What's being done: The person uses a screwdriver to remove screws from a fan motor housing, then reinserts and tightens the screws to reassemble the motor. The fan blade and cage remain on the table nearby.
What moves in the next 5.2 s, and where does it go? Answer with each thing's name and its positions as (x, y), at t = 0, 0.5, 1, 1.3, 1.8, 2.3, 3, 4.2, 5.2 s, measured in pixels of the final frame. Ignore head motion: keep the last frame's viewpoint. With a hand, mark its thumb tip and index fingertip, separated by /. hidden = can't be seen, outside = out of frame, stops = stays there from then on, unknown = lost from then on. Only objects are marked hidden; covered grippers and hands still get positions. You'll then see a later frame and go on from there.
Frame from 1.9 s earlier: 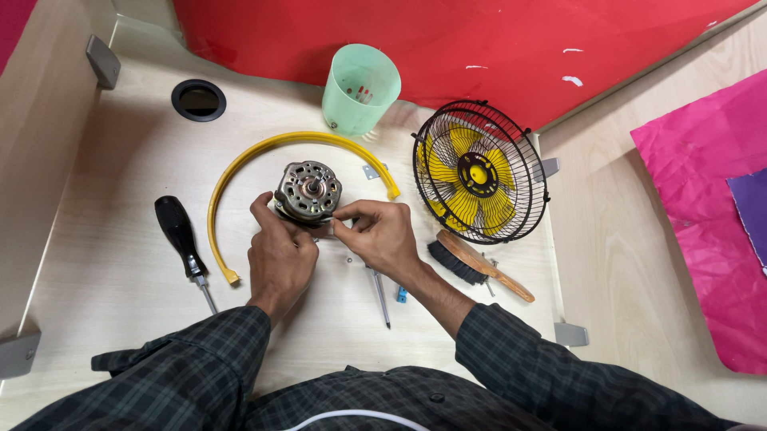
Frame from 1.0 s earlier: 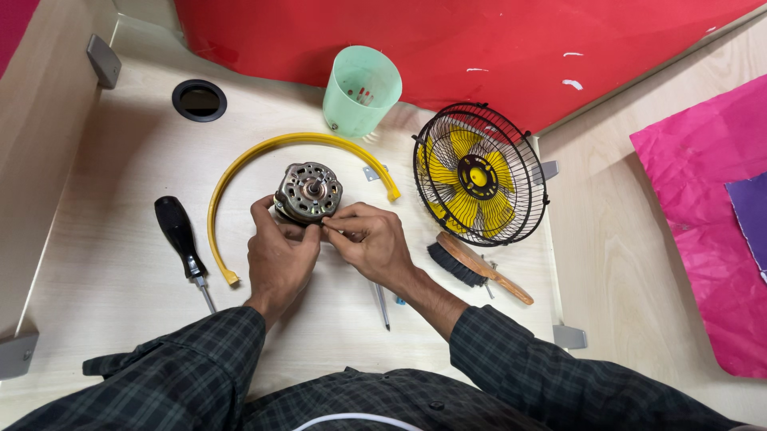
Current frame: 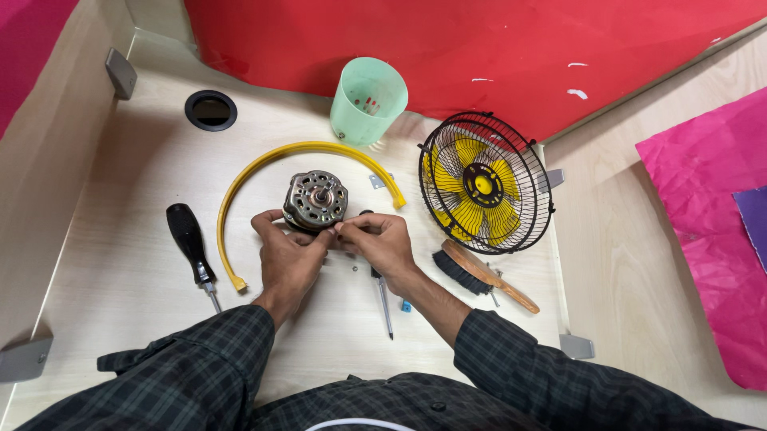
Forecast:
metal fan motor: (316, 201) (316, 204) (315, 202) (313, 201) (315, 199) (318, 202) (310, 199) (319, 182) (319, 183)
long silver bolt: hidden hidden hidden hidden hidden hidden (309, 246) (306, 263) (306, 263)
left hand: (328, 235)/(282, 215) (336, 231)/(285, 216) (331, 233)/(281, 210) (330, 231)/(280, 210) (324, 236)/(279, 219) (312, 239)/(287, 228) (302, 245)/(279, 233) (300, 177)/(293, 187) (311, 186)/(288, 173)
right hand: (342, 226)/(338, 228) (344, 225)/(344, 221) (344, 228)/(345, 223) (341, 228)/(343, 222) (372, 207)/(371, 204) (358, 230)/(358, 220) (348, 255)/(347, 250) (324, 184)/(339, 175) (347, 210)/(347, 215)

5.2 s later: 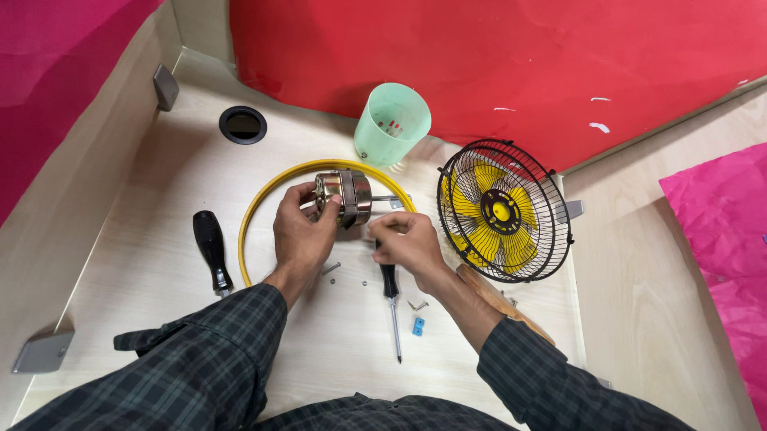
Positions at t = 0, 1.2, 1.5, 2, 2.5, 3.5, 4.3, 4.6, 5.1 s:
slim black-handled Phillips screwdriver: (391, 293) (391, 293) (391, 293) (397, 294) (419, 277) (389, 284) stops
left hand: (336, 200)/(316, 186) (354, 260)/(350, 254) (348, 264)/(349, 260) (318, 233)/(316, 228) (318, 223)/(315, 218) (334, 220)/(330, 222) stops
right hand: (370, 225)/(369, 230) (352, 248)/(357, 243) (350, 253)/(351, 246) (383, 254)/(403, 239) (399, 224)/(387, 223) (356, 217)/(357, 224) stops

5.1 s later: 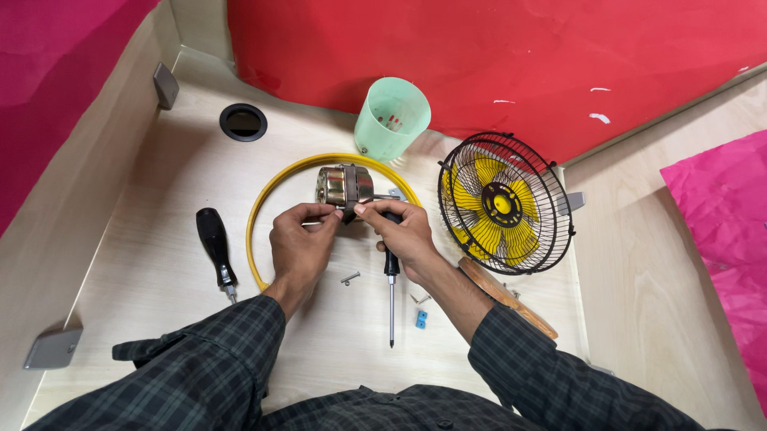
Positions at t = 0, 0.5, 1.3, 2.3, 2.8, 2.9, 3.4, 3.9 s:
slim black-handled Phillips screwdriver: (392, 274) (391, 273) (394, 272) (394, 266) (411, 206) (420, 204) (426, 209) (430, 208)
right hand: (358, 209)/(360, 215) (357, 207)/(357, 213) (354, 211)/(357, 211) (385, 206)/(375, 191) (455, 188)/(466, 186) (467, 186)/(476, 188) (470, 196)/(487, 196) (478, 194)/(484, 195)

